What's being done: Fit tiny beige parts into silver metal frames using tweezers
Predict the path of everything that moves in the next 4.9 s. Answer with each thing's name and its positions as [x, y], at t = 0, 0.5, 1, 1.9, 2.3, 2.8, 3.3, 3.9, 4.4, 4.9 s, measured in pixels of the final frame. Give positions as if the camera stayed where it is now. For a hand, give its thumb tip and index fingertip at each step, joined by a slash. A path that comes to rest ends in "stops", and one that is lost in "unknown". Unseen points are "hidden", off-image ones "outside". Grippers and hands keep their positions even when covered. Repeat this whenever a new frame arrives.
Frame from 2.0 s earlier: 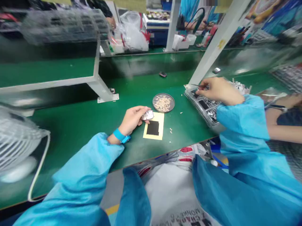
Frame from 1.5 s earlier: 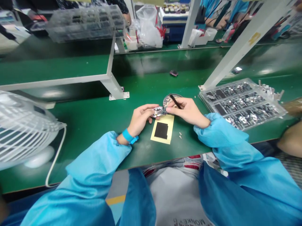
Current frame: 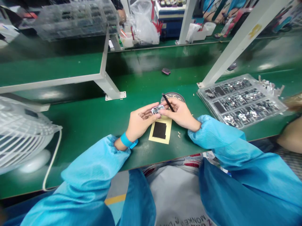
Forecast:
black tweezers: [168, 104] [164, 106] [166, 104] [168, 107] [166, 112] [179, 96] [183, 80] [175, 98] [173, 98] [169, 107]
purple-edged metal watch frame: [158, 109] [160, 112] [159, 112] [157, 112] [155, 113] [148, 100] [134, 84] stops
purple-edged metal watch frame: [166, 72] [166, 72] [166, 72] [166, 72] [166, 72] [166, 72] [160, 72] [162, 102] [141, 110] [154, 120]
left hand: [162, 117]/[159, 103] [162, 116]/[162, 107] [161, 115]/[160, 108] [157, 115]/[160, 107] [156, 115]/[160, 108] [146, 102]/[146, 95] [158, 78]/[158, 68] [145, 97]/[151, 102] [144, 114]/[148, 107] [160, 121]/[159, 119]
right hand: [160, 114]/[162, 106] [155, 115]/[159, 111] [153, 114]/[161, 112] [161, 111]/[161, 110] [161, 114]/[159, 112] [174, 97]/[174, 97] [179, 87]/[183, 96] [165, 107]/[167, 107] [166, 107]/[170, 109] [162, 116]/[166, 115]

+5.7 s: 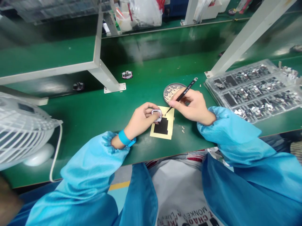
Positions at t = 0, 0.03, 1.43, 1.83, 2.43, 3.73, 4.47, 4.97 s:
black tweezers: [182, 95] [183, 95] [182, 102] [182, 105] [182, 105] [177, 102] [240, 65] [228, 80]
purple-edged metal watch frame: [157, 116] [156, 116] [158, 115] [159, 116] [157, 115] [156, 107] [153, 107] [161, 112]
left hand: [163, 114]/[159, 110] [163, 114]/[158, 111] [163, 112]/[160, 108] [165, 115]/[163, 107] [163, 114]/[163, 107] [157, 108]/[153, 102] [156, 106]/[151, 96] [159, 107]/[156, 105]
right hand: [167, 105]/[173, 103] [168, 104]/[173, 103] [166, 110]/[167, 107] [165, 113]/[165, 109] [166, 110]/[166, 108] [165, 110]/[164, 106] [232, 62]/[212, 78] [222, 85]/[223, 84]

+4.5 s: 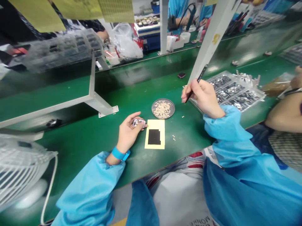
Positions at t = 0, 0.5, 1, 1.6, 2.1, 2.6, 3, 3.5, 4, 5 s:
black tweezers: [196, 83] [200, 90] [183, 99] [156, 112] [158, 112] [157, 114] [158, 113] [157, 113] [160, 113] [158, 115]
purple-edged metal watch frame: [138, 124] [144, 125] [144, 128] [146, 132] [145, 123] [145, 121] [145, 120] [146, 120] [145, 120] [149, 124]
small watch screen module: hidden [198, 96] [179, 105] [148, 121] [146, 121] [145, 121] [145, 120] [146, 120] [145, 120] hidden
left hand: [146, 122]/[141, 114] [148, 122]/[147, 120] [149, 122]/[148, 123] [150, 123]/[150, 126] [141, 121]/[146, 117] [144, 124]/[145, 114] [150, 126]/[144, 113] [149, 125]/[146, 113] [150, 125]/[144, 113] [151, 127]/[150, 118]
right hand: [190, 82]/[183, 93] [197, 95]/[198, 94] unknown

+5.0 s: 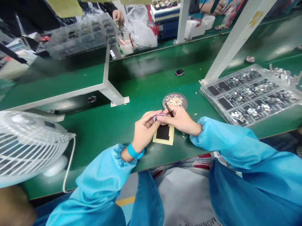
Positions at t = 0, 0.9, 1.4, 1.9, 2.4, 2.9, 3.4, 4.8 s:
black tweezers: [169, 110] [167, 112] [168, 110] [167, 108] [167, 113] [166, 114] [177, 97] [176, 95]
purple-edged metal watch frame: [159, 117] [159, 116] [159, 117] [157, 113] [154, 116] [156, 116] [156, 116] [135, 88]
purple-edged metal watch frame: [180, 73] [180, 73] [180, 73] [180, 73] [180, 73] [180, 73] [180, 73] [169, 76]
left hand: [162, 121]/[161, 112] [161, 119]/[161, 112] [160, 119]/[161, 112] [160, 117]/[160, 111] [157, 119]/[159, 111] [156, 119]/[158, 111] [156, 117]/[157, 110] [164, 74]/[166, 75]
right hand: [157, 121]/[162, 117] [156, 118]/[159, 116] [157, 116]/[164, 118] [155, 114]/[161, 116] [160, 117]/[160, 116] [161, 117]/[159, 115] [169, 103]/[172, 105] [171, 99]/[174, 109]

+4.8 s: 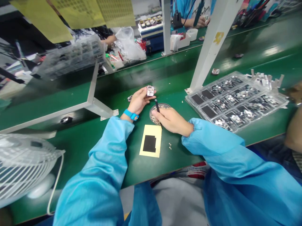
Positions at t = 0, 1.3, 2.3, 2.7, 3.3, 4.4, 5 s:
black tweezers: [158, 109] [155, 123] [156, 124] [156, 125] [156, 125] [154, 123] [211, 90]
purple-edged metal watch frame: [151, 91] [126, 143] [125, 140] [125, 140] [126, 139] [122, 137] [124, 136]
left hand: [149, 88]/[152, 88] [148, 134]/[147, 131] [145, 130]/[145, 126] [145, 130]/[144, 126] [145, 131]/[145, 124] [139, 126]/[140, 121] [141, 130]/[140, 119]
right hand: [153, 113]/[158, 121] [149, 131]/[150, 130] [148, 130]/[147, 129] [148, 130]/[147, 129] [148, 131]/[147, 129] [146, 129]/[147, 127] [203, 95]/[205, 96]

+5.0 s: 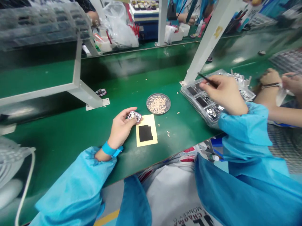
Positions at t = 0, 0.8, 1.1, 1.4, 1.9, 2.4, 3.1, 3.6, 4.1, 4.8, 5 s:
black tweezers: [208, 80] [217, 108] [213, 95] [162, 95] [151, 111] [151, 107] [151, 106] [151, 106] [152, 105] [148, 109] [152, 106]
purple-edged metal watch frame: [134, 117] [137, 119] [142, 122] [140, 122] [139, 117] [141, 115] [142, 114] [142, 114] [142, 115] [143, 116] [144, 118]
small watch screen module: [213, 113] [215, 113] [208, 103] [158, 100] [138, 117] [140, 115] [141, 115] [141, 115] [141, 115] hidden hidden
left hand: [140, 119]/[137, 108] [144, 118]/[141, 113] [146, 118]/[144, 116] [143, 115]/[143, 117] [138, 118]/[140, 109] [143, 121]/[141, 108] [144, 120]/[141, 108] [144, 120]/[142, 109] [144, 121]/[140, 108] [146, 121]/[143, 112] [140, 119]/[143, 109]
right hand: [201, 85]/[201, 86] [211, 113]/[213, 110] [199, 100]/[197, 95] [156, 105]/[156, 100] [143, 121]/[145, 118] [144, 115]/[147, 119] [143, 115]/[149, 120] [144, 115]/[149, 119] [143, 115]/[150, 117] [141, 120]/[145, 116] [141, 119]/[148, 117]

